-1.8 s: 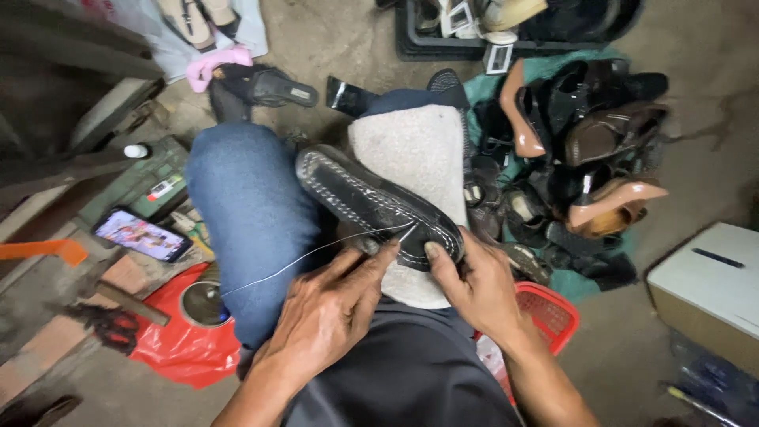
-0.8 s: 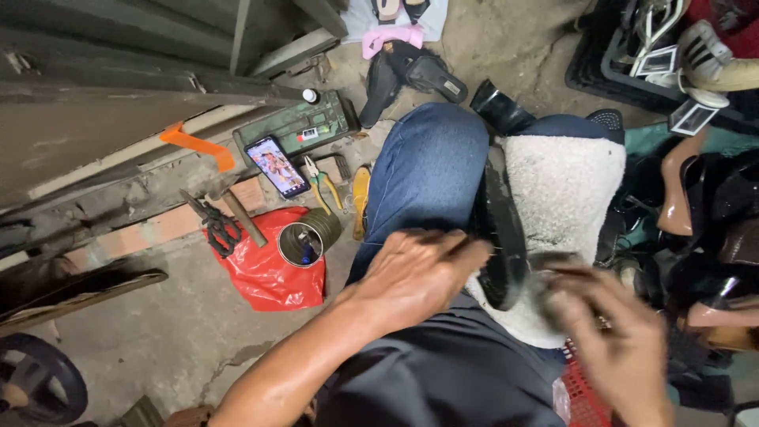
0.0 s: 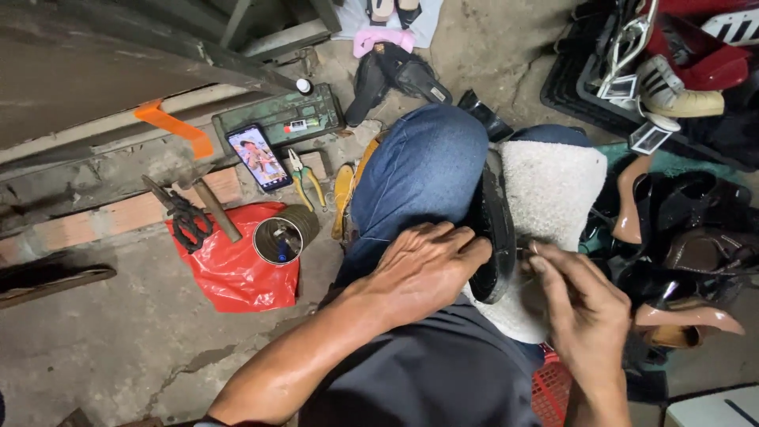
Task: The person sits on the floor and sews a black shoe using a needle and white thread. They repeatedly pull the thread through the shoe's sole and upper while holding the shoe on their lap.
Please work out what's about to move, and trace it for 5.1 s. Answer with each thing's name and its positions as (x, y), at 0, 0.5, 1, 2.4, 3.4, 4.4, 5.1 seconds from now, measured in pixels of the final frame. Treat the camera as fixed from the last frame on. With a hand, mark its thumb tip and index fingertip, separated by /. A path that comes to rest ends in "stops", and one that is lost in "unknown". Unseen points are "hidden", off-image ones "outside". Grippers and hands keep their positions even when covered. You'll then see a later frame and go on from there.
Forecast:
black shoe with white stitching: (495, 228) (493, 227) (487, 231) (517, 230) (515, 228) (513, 232) (508, 232)
sewing awl needle: (522, 249) (519, 255) (395, 252) (503, 264) (299, 298) hidden (486, 322)
white thread: (527, 250) (524, 262) (437, 249) (514, 255) (427, 264) (458, 261) (386, 285)
left hand: (455, 260)/(474, 255) (484, 269)/(465, 260) (413, 263)/(377, 261) (502, 255)/(498, 250) (309, 314)/(301, 318) (378, 253)/(387, 238) (475, 312)/(514, 270)
right hand: (536, 269)/(532, 255) (538, 285)/(546, 242) (532, 298)/(513, 287) (537, 293)/(560, 290) (538, 293)/(557, 291) (529, 296)/(551, 285) (594, 271)/(599, 290)

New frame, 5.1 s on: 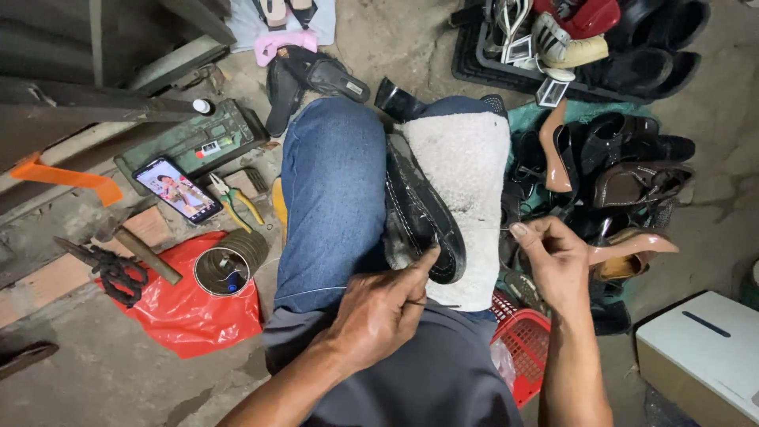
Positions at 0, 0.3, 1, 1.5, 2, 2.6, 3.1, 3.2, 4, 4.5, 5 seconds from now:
black shoe with white stitching: (423, 210) (424, 210) (422, 209) (430, 205) (458, 201) (453, 199) (447, 199) (441, 201) (417, 208) (412, 198) (411, 204)
sewing awl needle: (421, 304) (421, 306) (445, 305) (451, 296) (473, 235) (478, 226) (458, 230) (445, 230) hidden hidden (381, 241)
white thread: (326, 291) (327, 288) (316, 290) (329, 286) (352, 268) (374, 249) hidden hidden hidden hidden (429, 232)
left hand: (411, 296)/(435, 247) (419, 296)/(436, 247) (417, 299)/(441, 244) (428, 288)/(452, 238) (441, 267)/(463, 228) (444, 262)/(477, 227) (414, 265)/(450, 229) (398, 267)/(441, 231) (383, 244)/(403, 234) (398, 245)/(393, 244) (399, 267)/(356, 244)
right hand: (517, 228)/(525, 245) (517, 228)/(529, 222) (503, 276)/(504, 254) (458, 271)/(496, 284) (519, 240)/(519, 265) (511, 236)/(506, 251) (470, 247)/(484, 238) (455, 250)/(473, 236) (521, 218)/(532, 214) (490, 272)/(470, 279) (446, 259)/(449, 222)

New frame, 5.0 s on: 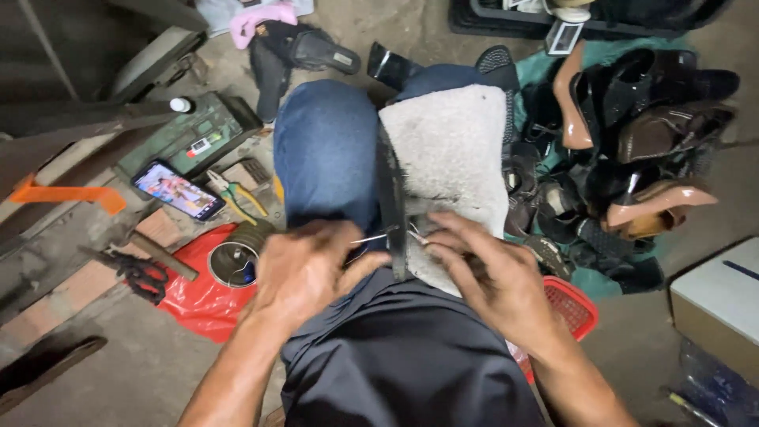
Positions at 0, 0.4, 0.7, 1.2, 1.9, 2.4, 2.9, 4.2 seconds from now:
black shoe with white stitching: (393, 199) (388, 207) (388, 207) (406, 205) (417, 198) (412, 199) (444, 195) (433, 192)
sewing awl needle: (368, 240) (329, 256) (319, 270) (387, 291) (425, 245) (388, 281) (193, 311) (461, 280)
white thread: (414, 230) (361, 237) (367, 234) (394, 259) (311, 282) (286, 298) (366, 237) (354, 209)
left hand: (388, 267)/(342, 245) (349, 264)/(320, 268) (339, 270)/(340, 278) (396, 289)/(393, 291) (427, 251)/(424, 248) (412, 296)/(414, 289) (204, 320)/(204, 318) (435, 269)/(464, 232)
right hand: (434, 257)/(433, 217) (446, 284)/(431, 282) (456, 336)/(456, 320) (427, 272)/(455, 241) (458, 258)/(479, 241) (450, 258)/(471, 252) (501, 237)/(513, 245) (497, 244)/(498, 228)

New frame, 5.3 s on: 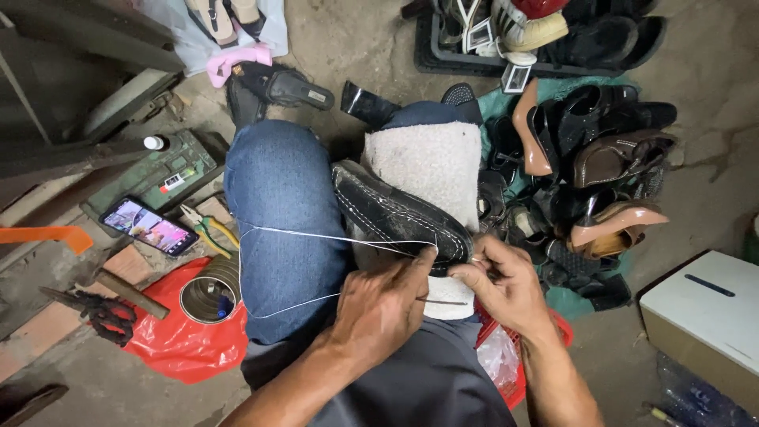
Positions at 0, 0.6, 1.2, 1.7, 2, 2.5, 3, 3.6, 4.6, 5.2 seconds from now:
black shoe with white stitching: (400, 218) (403, 220) (402, 220) (396, 219) (392, 220) (386, 222) (357, 226) (357, 230) stops
sewing awl needle: (441, 301) (430, 247) (433, 246) (416, 254) (405, 253) (388, 251) (370, 250) (374, 250) (261, 271) (304, 289)
white thread: (320, 236) (311, 233) (312, 233) (292, 232) (290, 231) (259, 238) (265, 238) (291, 237) (311, 258) (302, 247)
left hand: (412, 292)/(432, 247) (392, 288)/(418, 252) (395, 290)/(423, 250) (386, 296)/(408, 255) (387, 294)/(413, 250) (395, 283)/(415, 244) (324, 281)/(343, 260) (341, 267)/(341, 271) (288, 286)/(250, 284) (325, 287)/(325, 275)
right hand: (454, 271)/(479, 276) (465, 258)/(475, 276) (465, 257)/(471, 273) (427, 273)/(448, 273) (421, 275)/(442, 271) (419, 275)/(439, 263) (386, 293)/(394, 252) (391, 267)/(394, 252) (403, 276)/(397, 247) (415, 340)/(420, 340)

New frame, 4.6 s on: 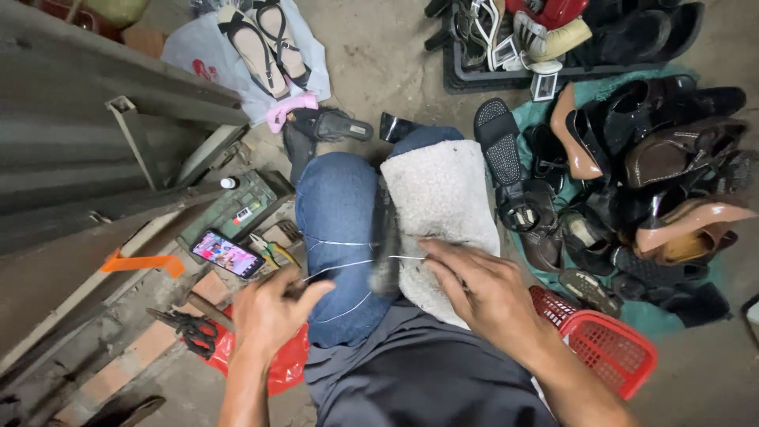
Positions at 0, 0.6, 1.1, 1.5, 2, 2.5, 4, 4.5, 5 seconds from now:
black shoe with white stitching: (384, 235) (386, 238) (389, 237) (404, 227) (415, 226) (412, 220) (391, 235) (414, 226) (420, 223)
sewing awl needle: (311, 278) (346, 289) (369, 317) (403, 262) (298, 337) hidden (402, 315) (448, 303) (437, 249)
white thread: (350, 261) (342, 251) (316, 256) (320, 250) (371, 279) (376, 274) (297, 298) (314, 299) (315, 296)
left hand: (334, 289)/(303, 290) (364, 286)/(363, 276) (379, 315)/(369, 333) (404, 253)/(401, 241) (307, 351)/(309, 347) (237, 403)/(231, 403) (394, 302)/(401, 271) (426, 294)/(443, 255) (408, 281)/(420, 245)
right hand: (430, 270)/(421, 244) (436, 321)/(442, 322) (394, 304)/(423, 268) (425, 286)/(461, 294) (442, 272)/(477, 278) (439, 264)/(472, 268) (448, 289)/(459, 311) (447, 275)/(483, 279) (478, 254)/(494, 274)

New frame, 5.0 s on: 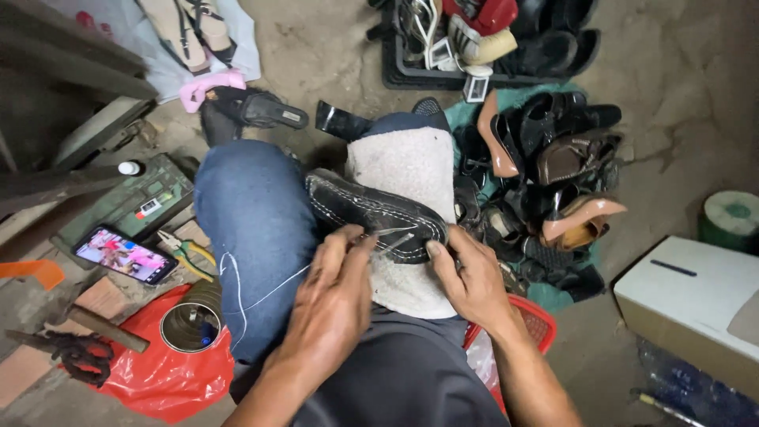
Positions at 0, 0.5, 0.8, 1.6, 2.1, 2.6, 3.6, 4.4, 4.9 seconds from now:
black shoe with white stitching: (376, 216) (380, 215) (380, 215) (369, 215) (348, 229) (347, 230) (342, 236) (338, 236) (356, 232)
sewing awl needle: (395, 242) (414, 237) (414, 236) hidden hidden (364, 261) (274, 294) (333, 282) (370, 265)
white thread: (261, 299) (289, 286) (291, 286) (253, 287) (252, 263) (261, 262) (303, 279) (248, 287) (244, 301)
left hand: (366, 276)/(378, 238) (378, 281)/(404, 238) (380, 279)/(406, 236) (385, 285)/(401, 242) (323, 297)/(340, 265) (324, 284)/(338, 270) (293, 301)/(245, 302) (337, 277)/(338, 266) (366, 274)/(355, 296)
right hand: (434, 246)/(448, 265) (435, 242)/(443, 259) (434, 241)/(444, 259) (406, 264)/(424, 257) (395, 273)/(401, 261) (392, 278)/(388, 268) (400, 285)/(388, 281) (352, 299)/(371, 244) (391, 279)/(409, 277)

